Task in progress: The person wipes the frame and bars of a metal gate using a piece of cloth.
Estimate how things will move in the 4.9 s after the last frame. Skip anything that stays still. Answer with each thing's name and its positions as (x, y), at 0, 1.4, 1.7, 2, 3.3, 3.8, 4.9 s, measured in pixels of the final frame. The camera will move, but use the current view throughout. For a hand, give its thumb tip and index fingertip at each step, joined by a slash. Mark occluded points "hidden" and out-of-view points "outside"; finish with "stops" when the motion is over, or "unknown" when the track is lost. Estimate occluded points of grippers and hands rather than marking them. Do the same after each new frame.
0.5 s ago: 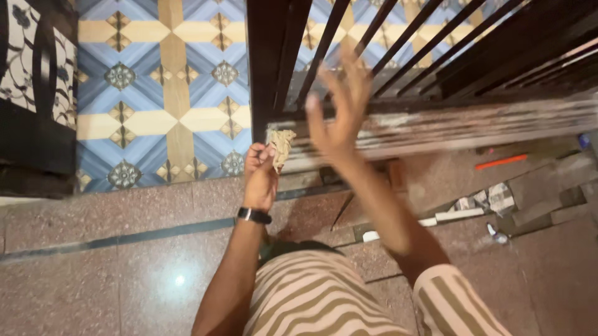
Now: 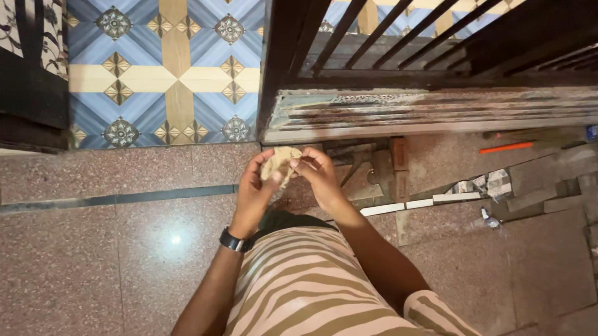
small beige cloth: (279, 164) (214, 113) (226, 110) (238, 110) (272, 77) (279, 70) (284, 42)
left hand: (278, 175)/(272, 155) (219, 116)/(221, 118) (211, 80)/(200, 98) (236, 89)/(245, 84) (258, 66)/(247, 61) (258, 62)/(254, 60) unknown
right hand: (296, 164)/(296, 159) (228, 137)/(230, 119) (249, 116)/(243, 115) (266, 97)/(259, 89) (303, 82)/(310, 69) (293, 87)/(295, 68) (293, 53)/(291, 39)

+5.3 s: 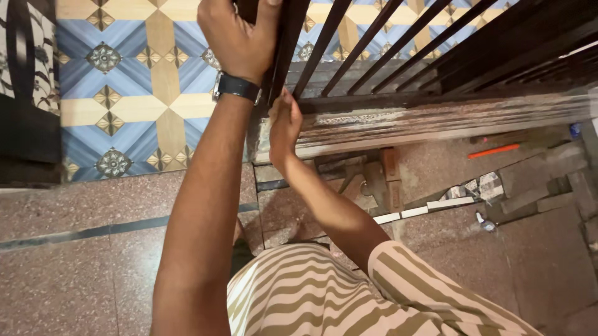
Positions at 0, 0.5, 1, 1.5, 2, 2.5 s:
small beige cloth: hidden hidden hidden hidden (298, 65) (313, 32)
left hand: outside outside outside outside outside (270, 8)/outside
right hand: (292, 95)/(284, 85) (274, 94)/(285, 72) (273, 100)/(286, 71) (269, 98)/(290, 66) (284, 75)/(304, 40) (297, 76)/(319, 18)

